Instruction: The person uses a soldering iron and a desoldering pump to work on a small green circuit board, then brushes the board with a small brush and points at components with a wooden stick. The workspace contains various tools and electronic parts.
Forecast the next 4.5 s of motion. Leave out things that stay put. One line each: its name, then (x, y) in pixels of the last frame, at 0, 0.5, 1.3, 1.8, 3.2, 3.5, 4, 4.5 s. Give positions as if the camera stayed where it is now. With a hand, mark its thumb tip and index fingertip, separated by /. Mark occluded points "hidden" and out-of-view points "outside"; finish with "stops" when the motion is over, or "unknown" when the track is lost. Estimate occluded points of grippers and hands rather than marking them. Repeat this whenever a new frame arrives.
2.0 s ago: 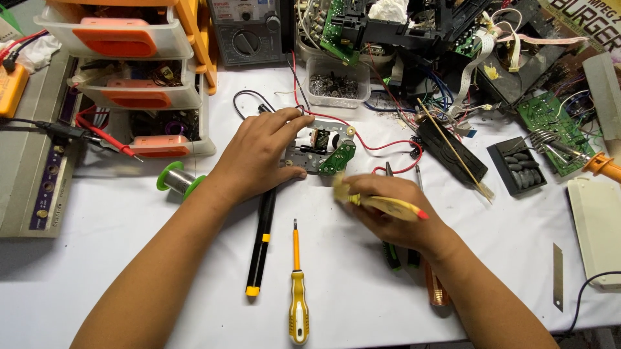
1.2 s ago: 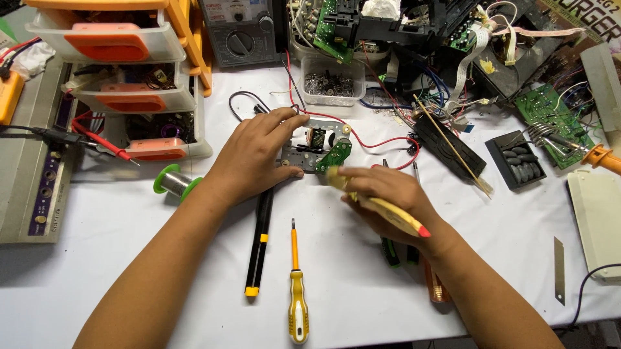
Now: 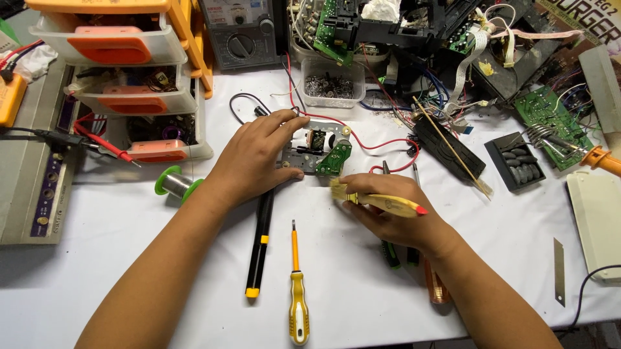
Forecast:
small wooden paintbrush with red tip: (377, 201) (381, 198) (457, 156) (446, 188) (359, 250) stops
right hand: (347, 204)/(345, 194) (348, 195)/(347, 186) (402, 161)/(421, 130) (438, 224)/(438, 176) (431, 229)/(439, 207) (429, 224)/(436, 202) (466, 195)/(458, 179) (463, 163)/(464, 159)

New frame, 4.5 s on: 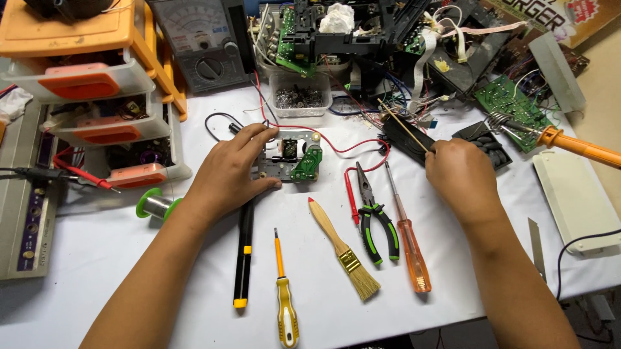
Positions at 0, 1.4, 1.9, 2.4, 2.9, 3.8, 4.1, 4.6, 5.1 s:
long thin wooden stick: (415, 137) (409, 132) (390, 145) (385, 155) (385, 159) (383, 158) (381, 153) (385, 158) (386, 159)
right hand: (434, 155)/(435, 152) (327, 166)/(333, 157) (323, 172)/(323, 166) (323, 176)/(321, 171) (322, 177)/(320, 174) stops

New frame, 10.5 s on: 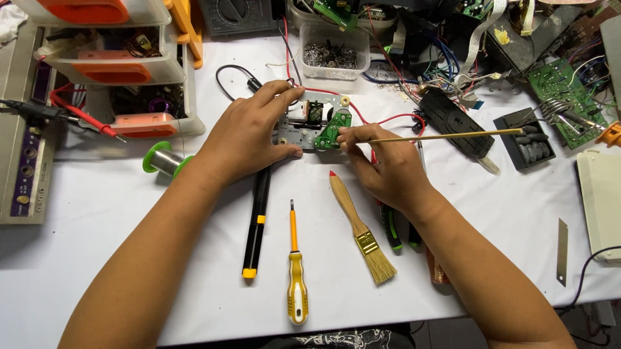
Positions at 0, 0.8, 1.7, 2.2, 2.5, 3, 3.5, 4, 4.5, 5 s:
long thin wooden stick: (430, 137) (407, 136) (427, 134) (430, 131) (427, 125) (471, 130) (433, 136) (432, 136) (434, 126) (430, 121)
right hand: (347, 146)/(348, 146) (342, 148)/(342, 148) (343, 145)/(347, 144) (345, 142)/(349, 144) (344, 145)/(348, 146) (363, 124)/(372, 125) (345, 145)/(344, 144) stops

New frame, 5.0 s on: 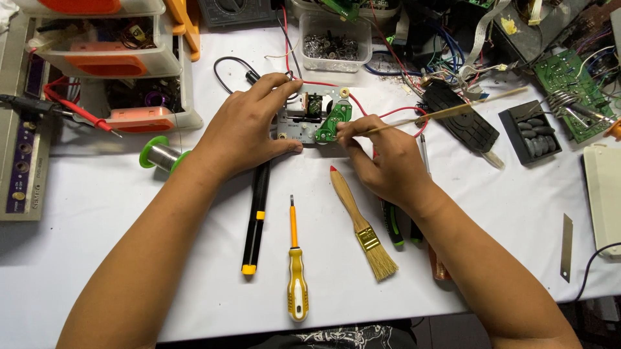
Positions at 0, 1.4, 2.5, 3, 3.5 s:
small wooden paintbrush with red tip: (362, 224) (362, 224) (362, 224) (362, 224) (369, 205)
long thin wooden stick: (434, 114) (442, 118) (464, 77) (428, 145) (428, 145)
right hand: (348, 141)/(346, 141) (350, 140)/(350, 141) (423, 176)/(445, 107) (387, 225)/(393, 190) (368, 233)/(370, 217)

